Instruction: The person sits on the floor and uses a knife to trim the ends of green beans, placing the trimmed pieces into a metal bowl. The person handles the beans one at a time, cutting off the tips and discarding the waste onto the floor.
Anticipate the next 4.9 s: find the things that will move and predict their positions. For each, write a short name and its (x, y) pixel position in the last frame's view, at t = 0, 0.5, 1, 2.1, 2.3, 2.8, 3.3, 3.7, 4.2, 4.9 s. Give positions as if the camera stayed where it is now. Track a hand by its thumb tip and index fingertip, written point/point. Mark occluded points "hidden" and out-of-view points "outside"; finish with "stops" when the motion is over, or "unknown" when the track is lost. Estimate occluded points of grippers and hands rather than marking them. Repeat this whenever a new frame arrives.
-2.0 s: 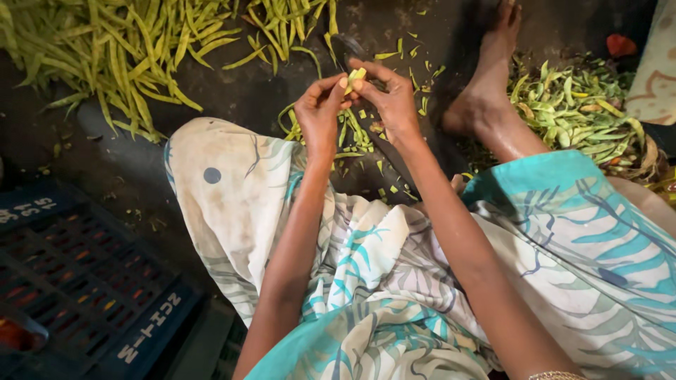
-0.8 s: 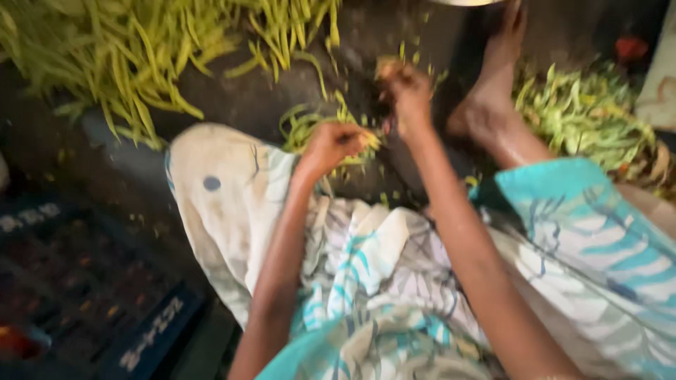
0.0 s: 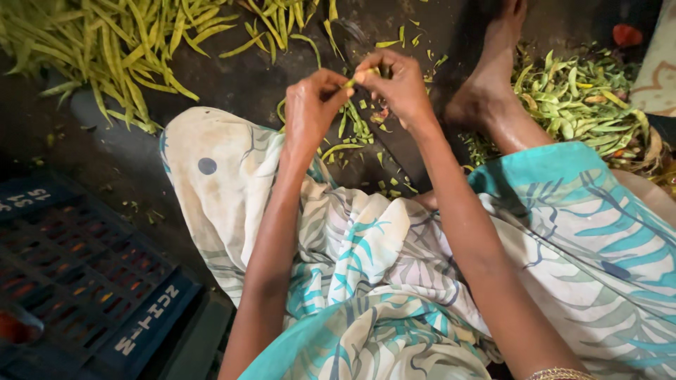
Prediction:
green bean: (353, 81) (338, 96) (347, 57) hidden hidden hidden hidden hidden hidden hidden
pair of green beans: hidden hidden hidden (312, 80) (339, 82) (337, 84) (315, 83) (334, 80) (338, 53) (338, 78)
left hand: (347, 89)/(340, 81) (329, 83)/(330, 79) (339, 61)/(337, 51) (309, 94)/(301, 86) (329, 93)/(329, 91) (328, 90)/(334, 84) (316, 91)/(318, 79) (327, 78)/(307, 57) (334, 59)/(329, 49) (349, 75)/(346, 70)
right hand: (358, 76)/(362, 69) (374, 67)/(374, 66) (355, 54)/(356, 50) (396, 58)/(388, 55) (379, 71)/(368, 69) (366, 76)/(367, 71) (347, 88)/(348, 86) (357, 75)/(361, 69) (356, 49)/(358, 44) (366, 59)/(361, 60)

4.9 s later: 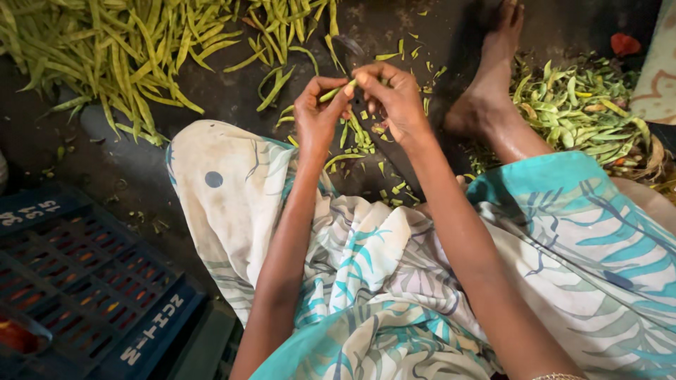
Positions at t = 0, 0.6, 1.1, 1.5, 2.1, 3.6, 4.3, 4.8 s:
pair of green beans: (337, 91) (331, 77) (344, 69) (346, 62) (349, 77) hidden hidden hidden
green bean: hidden hidden hidden hidden hidden (293, 113) (346, 62) (347, 122)
left hand: (348, 88)/(344, 83) (329, 80)/(328, 74) (336, 74)/(335, 69) (338, 73)/(336, 71) (344, 81)/(343, 73) (286, 116)/(285, 113) (339, 66)/(334, 62) (347, 107)/(347, 99)
right hand: (364, 73)/(359, 73) (369, 63)/(370, 62) (356, 62)/(355, 58) (360, 64)/(362, 65) (366, 72)/(358, 68) (488, 8)/outside (363, 61)/(362, 51) (367, 76)/(369, 66)

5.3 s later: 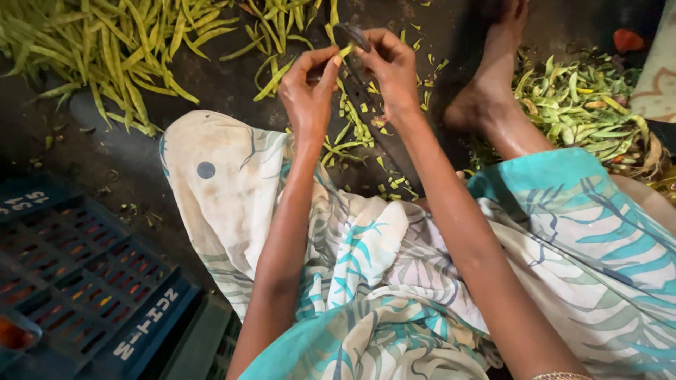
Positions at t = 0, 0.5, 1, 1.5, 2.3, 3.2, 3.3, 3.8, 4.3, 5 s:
green bean: hidden hidden hidden hidden (325, 89) (337, 80) (369, 74) (349, 53) (351, 72) hidden
left hand: (334, 65)/(332, 57) (339, 70)/(338, 64) (339, 62)/(339, 58) (325, 144)/(332, 133) (318, 104)/(311, 98) (333, 71)/(332, 69) (335, 78)/(337, 71) (338, 62)/(337, 60) (344, 72)/(344, 70) (349, 100)/(341, 87)
right hand: (358, 53)/(359, 48) (366, 60)/(361, 57) (355, 42)/(358, 49) (387, 76)/(383, 77) (389, 71)/(384, 71) (373, 68)/(373, 60) (372, 78)/(370, 65) (361, 53)/(359, 49) (370, 66)/(368, 68) (389, 65)/(387, 66)

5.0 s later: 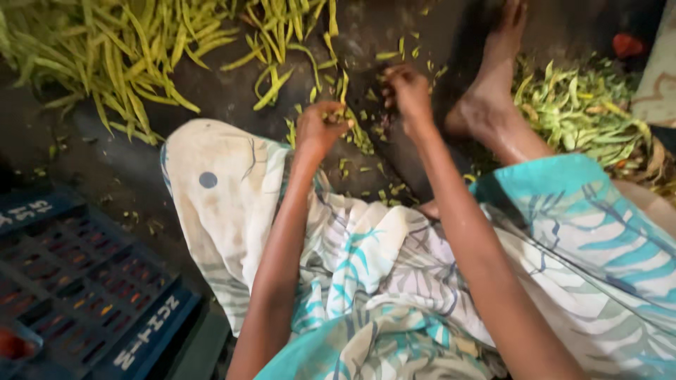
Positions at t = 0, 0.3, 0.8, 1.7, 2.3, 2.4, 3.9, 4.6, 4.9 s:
pale green bean: hidden hidden (335, 84) (344, 54) (351, 79) hidden (347, 49) hidden hidden
curved green bean: (312, 58) (312, 58) (312, 58) (312, 58) (312, 58) hidden hidden (292, 56) (304, 69)
left hand: (346, 101)/(339, 88) (324, 78)/(323, 60) (328, 100)/(324, 94) (334, 64)/(330, 53) (344, 90)/(338, 91) (346, 116)/(341, 110) (337, 57)/(336, 53) (309, 79)/(295, 68) (309, 89)/(300, 82)
right hand: (387, 65)/(385, 66) (385, 69)/(370, 85) outside (362, 59)/(362, 40) (372, 77)/(370, 69) (380, 80)/(383, 73) (360, 43)/(360, 42) (392, 64)/(389, 61) (382, 73)/(380, 70)

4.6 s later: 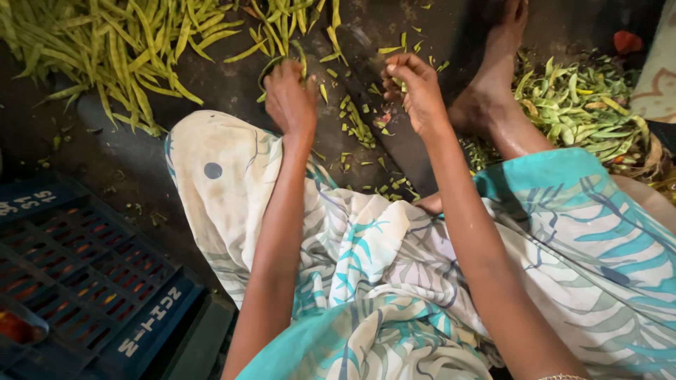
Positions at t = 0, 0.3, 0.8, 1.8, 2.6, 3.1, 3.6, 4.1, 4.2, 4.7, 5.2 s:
curved green bean: (301, 57) (310, 69) (348, 65) (360, 69) (357, 97) (355, 62) hidden hidden hidden hidden hidden
green bean: (278, 83) (278, 83) (278, 83) (278, 83) (278, 83) (278, 83) (278, 83) (283, 73) (282, 73) (360, 94) (340, 60)
left hand: (314, 81)/(301, 70) (315, 92)/(306, 85) (340, 70)/(337, 62) (347, 77)/(347, 69) (348, 103)/(350, 92) (345, 70)/(344, 63) (337, 63)/(338, 59) (292, 73)/(284, 63) (283, 86)/(274, 78) (352, 98)/(349, 90) (336, 67)/(332, 64)
right hand: (396, 67)/(393, 65) (386, 76)/(384, 73) (363, 67)/(372, 55) (365, 70)/(367, 59) (397, 78)/(391, 76) (367, 63)/(363, 58) (359, 56)/(358, 57) (444, 30)/(414, 31) outside (376, 86)/(376, 72) (378, 60)/(377, 50)

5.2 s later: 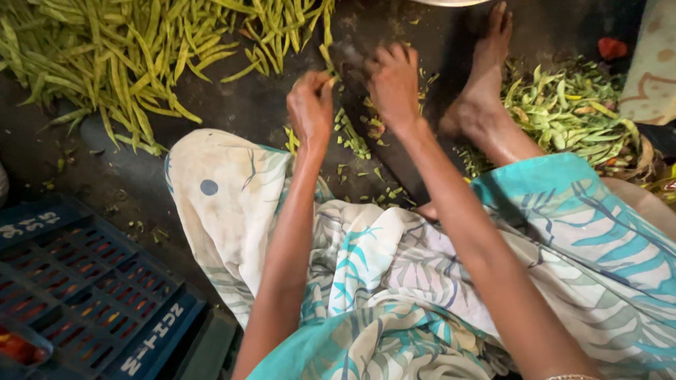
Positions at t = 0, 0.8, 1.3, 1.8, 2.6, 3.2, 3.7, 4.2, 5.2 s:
green bean: (332, 81) (350, 84) (335, 87) hidden hidden hidden hidden hidden hidden
yellowish green bean: (327, 57) (327, 57) (327, 57) (331, 76) (346, 83) (352, 100) hidden hidden hidden
pale green bean: hidden hidden hidden hidden hidden (305, 85) (305, 85) (305, 85) (345, 106)
left hand: (329, 87)/(325, 85) (339, 94)/(338, 82) (329, 90)/(326, 86) (322, 79)/(329, 59) (333, 87)/(330, 79) (313, 100)/(327, 95) (337, 97)/(340, 94) (326, 113)/(331, 108) (338, 126)/(336, 121)
right hand: (368, 80)/(367, 71) (354, 85)/(356, 76) (358, 83)/(356, 73) (470, 26)/(467, 18) (360, 81)/(360, 71) (366, 85)/(365, 80) (359, 91)/(359, 88) (396, 84)/(381, 89) (373, 97)/(375, 75)

